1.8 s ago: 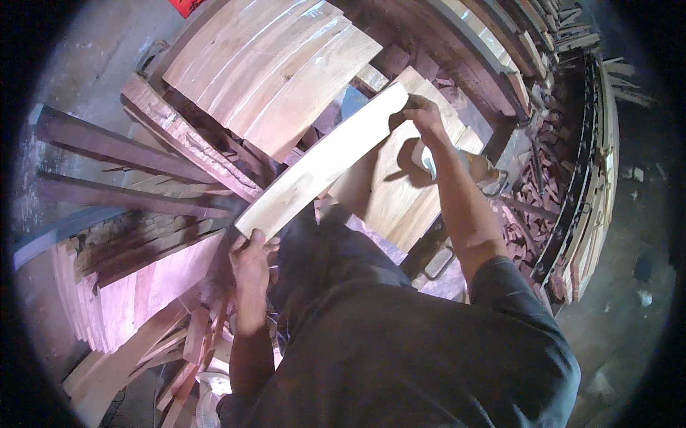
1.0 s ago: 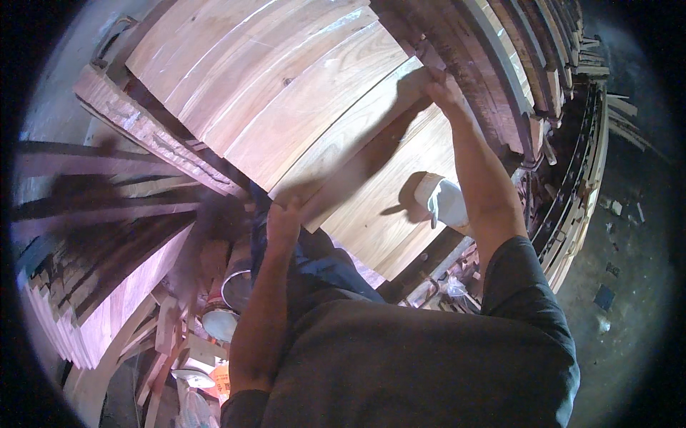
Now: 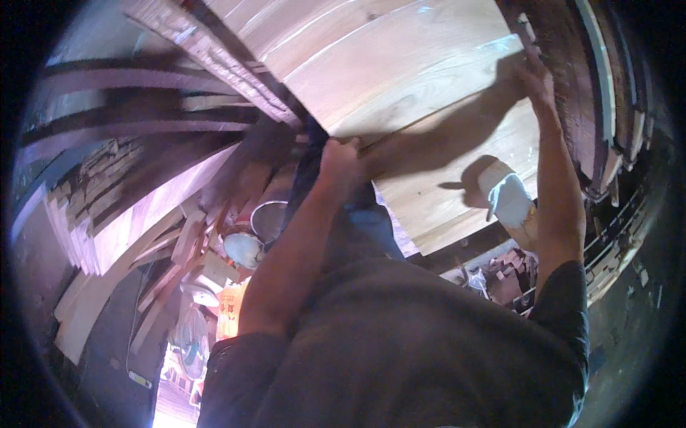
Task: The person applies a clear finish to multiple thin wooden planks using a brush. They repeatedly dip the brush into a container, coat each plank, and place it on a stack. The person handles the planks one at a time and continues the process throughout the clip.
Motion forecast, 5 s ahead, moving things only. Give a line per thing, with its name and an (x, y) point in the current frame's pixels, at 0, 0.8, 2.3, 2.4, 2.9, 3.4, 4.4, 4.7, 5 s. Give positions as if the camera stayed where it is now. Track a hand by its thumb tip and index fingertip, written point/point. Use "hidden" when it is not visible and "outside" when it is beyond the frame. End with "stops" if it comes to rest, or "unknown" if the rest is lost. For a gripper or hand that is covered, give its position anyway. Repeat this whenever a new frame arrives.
light wooden plank: (442, 128) (408, 108) (412, 122) (402, 124) (393, 116) (381, 122) (374, 143) (382, 137) (388, 121)
cut-open plastic glue bottle: (511, 201) (511, 201) (423, 6) (411, 1) outside stops
small glue brush: (493, 203) (493, 203) (405, 35) (396, 28) (413, 9) (424, 17) (418, 162) (448, 138) (485, 101)
left hand: (355, 141)/(349, 140) (310, 195)/(294, 180) (320, 203)/(322, 190) (320, 204)/(319, 193) (306, 193)/(300, 179) (294, 192)/(285, 174) (285, 194)/(267, 181) stops
right hand: (517, 65)/(522, 51) (538, 74)/(540, 57) outside outside (423, 4)/(431, 3) (459, 21)/(443, 25) (453, 160)/(430, 163) (512, 135)/(492, 132) (542, 105)/(526, 96)

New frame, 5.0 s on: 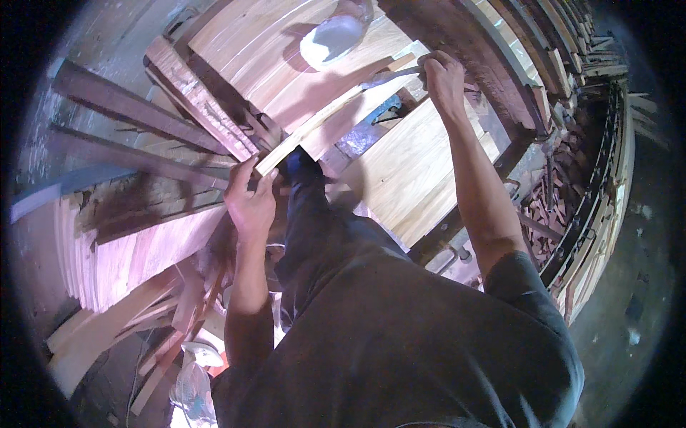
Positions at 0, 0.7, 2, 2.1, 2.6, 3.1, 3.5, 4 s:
small glue brush: (390, 76) (420, 57) (296, 179) (317, 160) (361, 106) (295, 178) (400, 68) (437, 54)
right hand: (429, 62)/(421, 65) (445, 50)/(452, 54) (338, 156)/(335, 162) (361, 141)/(358, 150) (397, 95)/(399, 100) (319, 178)/(325, 165) (423, 64)/(426, 67) (460, 52)/(467, 58)

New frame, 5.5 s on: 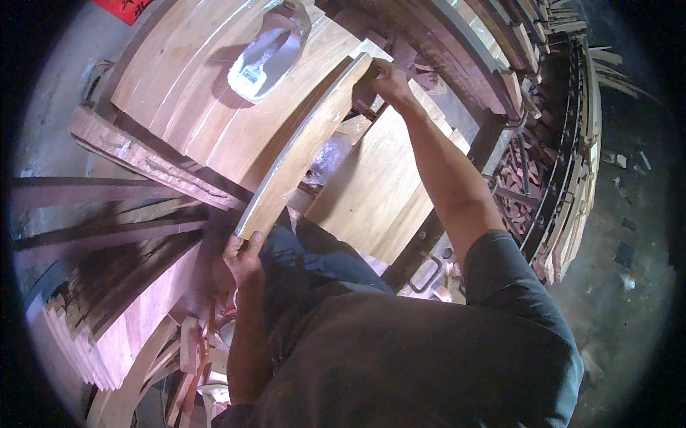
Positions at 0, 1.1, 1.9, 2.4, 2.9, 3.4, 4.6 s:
light wooden plank: (302, 141) (344, 137) (342, 146) (339, 140) stops
wide light wooden plank: (370, 171) (370, 171) (370, 171) (372, 168) (376, 171) (390, 192) (275, 143)
left hand: (257, 237)/(253, 226) (292, 205)/(291, 207) (293, 208)/(292, 215) (291, 207)/(294, 208) (321, 236)/(321, 234) (292, 278)/(280, 260) (210, 235)/(199, 226)
right hand: (369, 80)/(367, 66) (402, 81)/(406, 68) (399, 77)/(403, 65) (408, 78)/(409, 65) (427, 88)/(427, 78) (455, 129)/(449, 118) (343, 155)/(340, 152)

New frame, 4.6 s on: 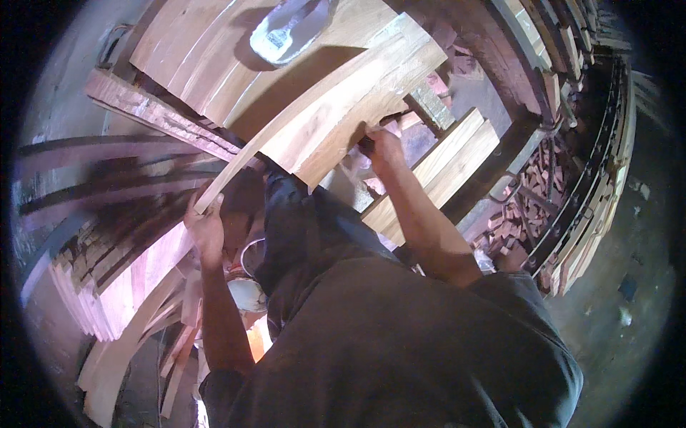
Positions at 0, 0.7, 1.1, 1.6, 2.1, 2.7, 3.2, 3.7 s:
light wooden plank: (367, 112) (403, 149) (412, 153) (389, 129) (366, 113) (367, 110) (357, 125) (357, 125)
wide light wooden plank: (295, 109) (279, 103) (284, 98) (283, 98) (274, 110) (277, 107) (283, 113) (287, 126)
small glue brush: (286, 30) (286, 30) (286, 30) (286, 30) (286, 30) (286, 30) (285, 32) (298, 39)
right hand: (367, 127)/(364, 124) (404, 140)/(386, 151) (390, 152)/(385, 167) (387, 141)/(375, 135) (358, 124)/(365, 122) (364, 124)/(370, 120) (303, 32)/(303, 26) (300, 26)/(305, 25)

